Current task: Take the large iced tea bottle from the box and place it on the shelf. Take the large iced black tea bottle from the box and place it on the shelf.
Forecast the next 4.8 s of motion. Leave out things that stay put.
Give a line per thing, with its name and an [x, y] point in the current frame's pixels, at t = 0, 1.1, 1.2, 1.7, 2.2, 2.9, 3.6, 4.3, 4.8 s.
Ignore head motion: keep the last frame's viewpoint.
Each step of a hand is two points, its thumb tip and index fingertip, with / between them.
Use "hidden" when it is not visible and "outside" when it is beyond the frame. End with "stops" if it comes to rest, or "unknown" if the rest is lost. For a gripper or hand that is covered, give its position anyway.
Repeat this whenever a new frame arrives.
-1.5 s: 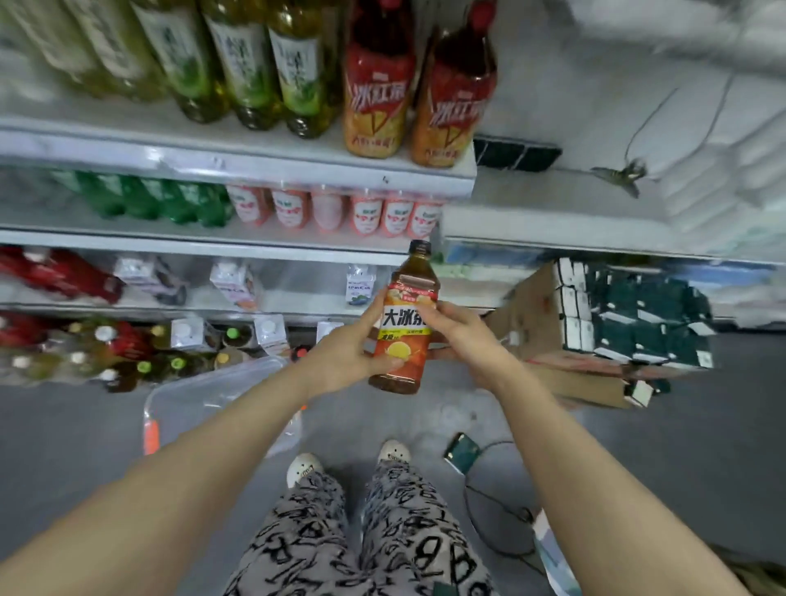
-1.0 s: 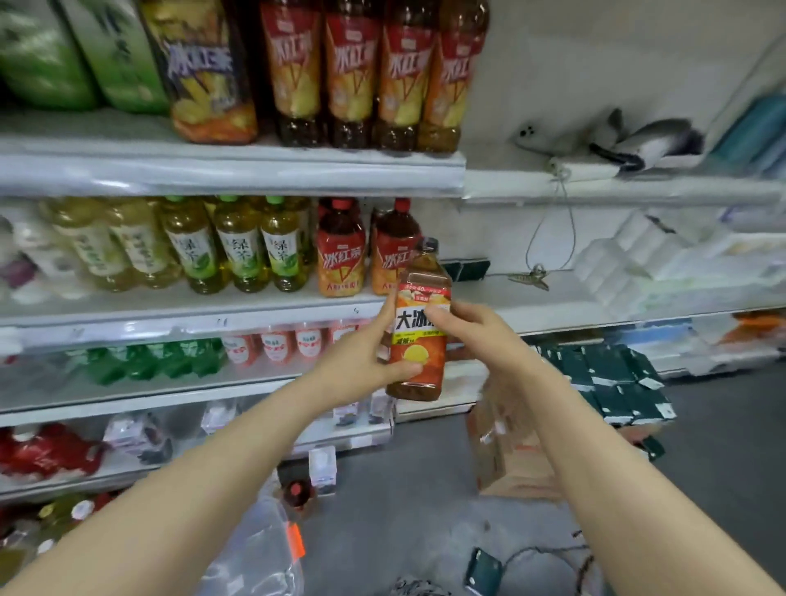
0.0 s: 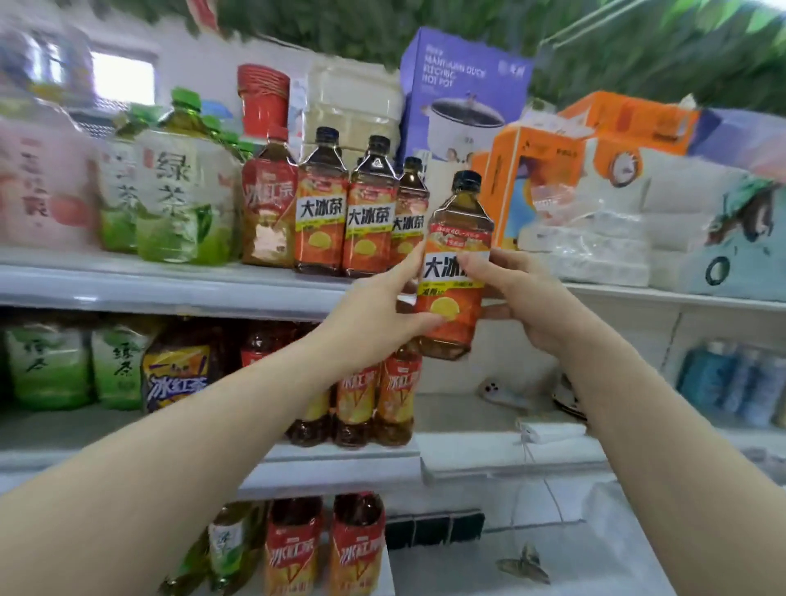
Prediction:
black-capped large iced tea bottle: [453, 270] [416, 218] stops
left hand: [445, 315]/[431, 230] [388, 274]/[393, 234] [387, 276]/[395, 234] [350, 316]/[357, 271] [254, 500]/[269, 448] outside outside outside outside
right hand: [458, 254]/[449, 255] [423, 213]/[414, 210] [422, 214]/[415, 209] [397, 287]/[426, 242] [285, 493]/[321, 434] outside outside outside outside

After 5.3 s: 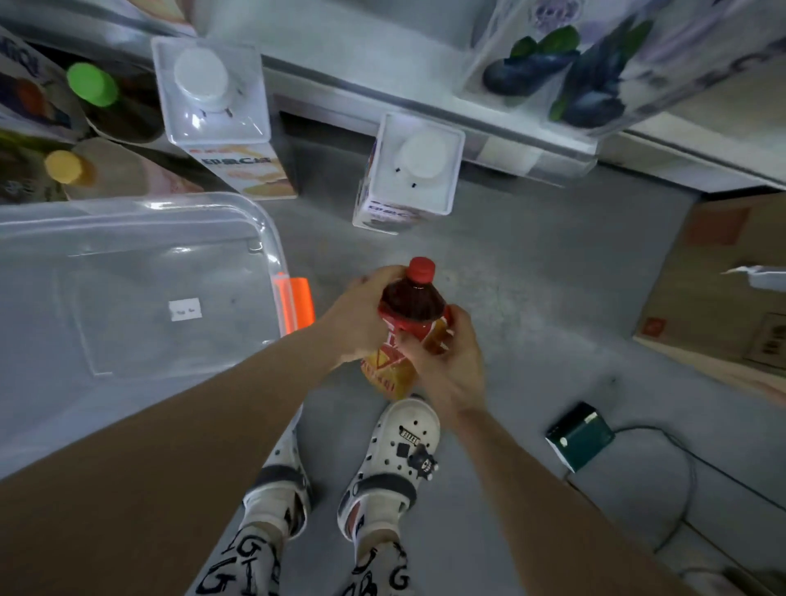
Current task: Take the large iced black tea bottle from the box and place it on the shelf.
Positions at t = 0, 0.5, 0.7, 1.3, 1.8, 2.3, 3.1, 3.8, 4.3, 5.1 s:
red-capped large iced black tea bottle: [407, 329] [474, 450] outside hidden hidden hidden hidden hidden hidden hidden
left hand: [404, 326]/[407, 281] [443, 493]/[470, 394] outside/[566, 478] unknown
right hand: [393, 332]/[425, 312] [524, 395]/[506, 386] outside/[661, 495] unknown

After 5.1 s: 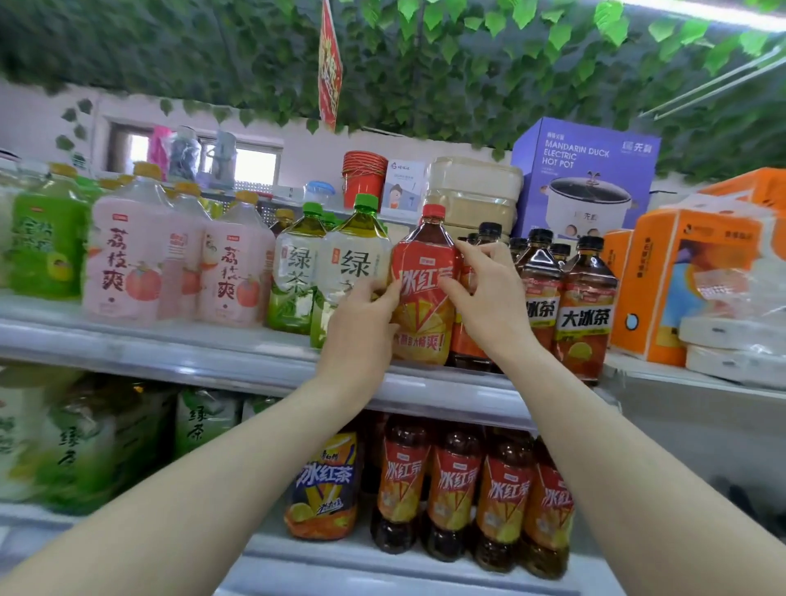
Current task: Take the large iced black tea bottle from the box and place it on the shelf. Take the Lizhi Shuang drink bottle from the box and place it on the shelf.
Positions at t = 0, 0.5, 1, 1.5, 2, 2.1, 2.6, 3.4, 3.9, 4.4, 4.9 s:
left hand: [391, 320]/[394, 268] [262, 413]/[266, 357] outside outside outside outside outside outside outside outside outside
right hand: [441, 274]/[454, 238] [332, 409]/[343, 376] outside outside outside outside outside outside outside outside outside

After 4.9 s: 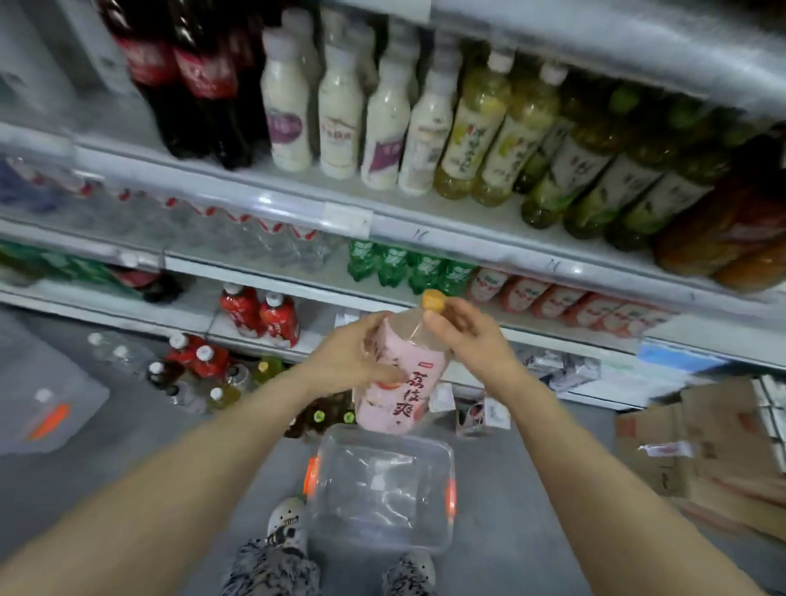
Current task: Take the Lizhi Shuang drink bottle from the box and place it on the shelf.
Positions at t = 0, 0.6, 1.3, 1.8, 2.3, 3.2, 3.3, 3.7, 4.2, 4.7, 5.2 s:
pink Lizhi Shuang bottle with yellow cap: [402, 366] outside hidden hidden hidden hidden hidden hidden hidden hidden hidden
left hand: [404, 380]/[402, 322] outside unknown
right hand: [423, 315]/[423, 307] outside unknown

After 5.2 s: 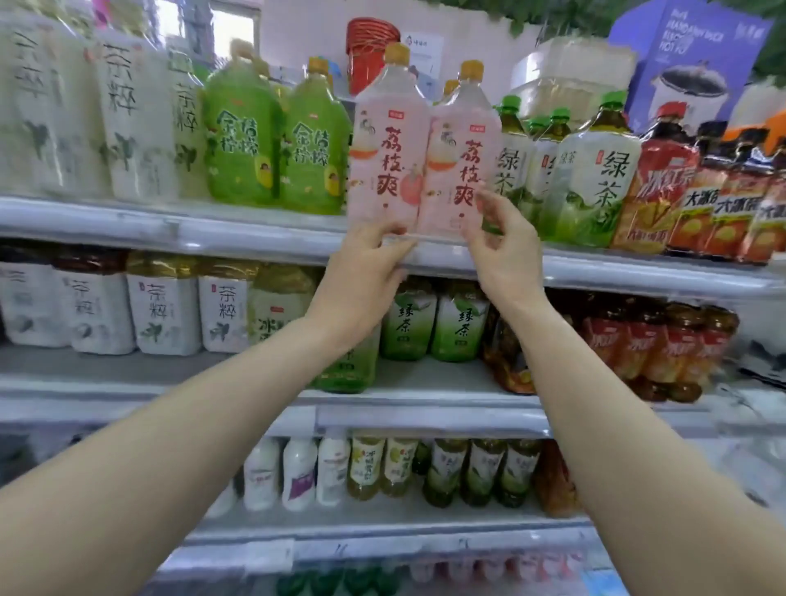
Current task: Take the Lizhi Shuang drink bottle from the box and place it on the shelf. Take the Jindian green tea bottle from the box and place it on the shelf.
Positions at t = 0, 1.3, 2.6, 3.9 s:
left hand: [396, 272]/[409, 237] outside outside outside
right hand: [470, 222]/[477, 190] outside outside outside

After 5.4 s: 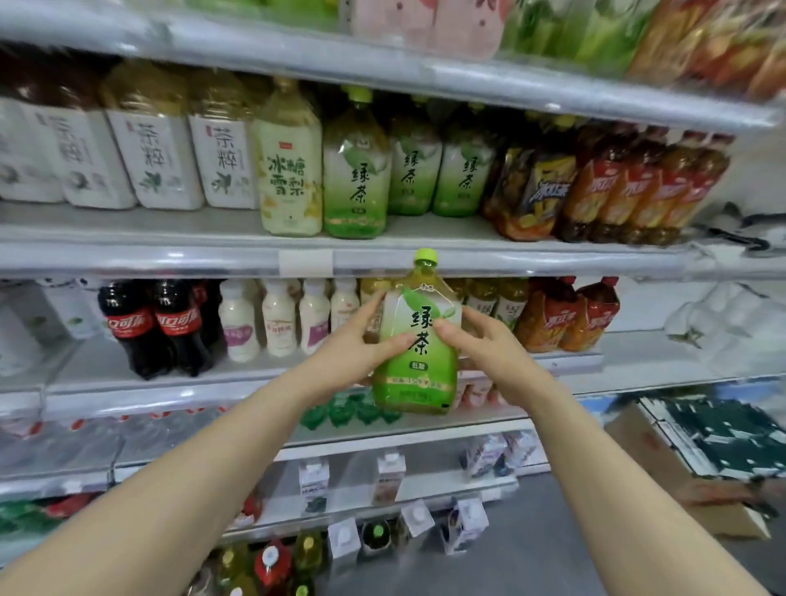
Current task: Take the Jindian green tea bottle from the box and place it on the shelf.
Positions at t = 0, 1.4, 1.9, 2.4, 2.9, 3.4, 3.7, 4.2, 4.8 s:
green tea bottle with lime-green cap: [418, 337] [440, 166] [438, 171] [436, 169] [427, 168] hidden hidden hidden hidden
left hand: [421, 334]/[392, 286] [408, 225]/[401, 183] [404, 232]/[402, 192] [402, 246]/[397, 206] [373, 303]/[371, 269] [316, 439]/[314, 407] [302, 516]/[298, 485] outside/[294, 590] outside
right hand: [433, 321]/[431, 310] [436, 173]/[449, 145] [438, 184]/[455, 150] [441, 196]/[451, 169] [420, 277]/[429, 244] [358, 453]/[361, 418] [350, 524]/[347, 485] [338, 593]/[332, 564] [326, 587]/[315, 566]

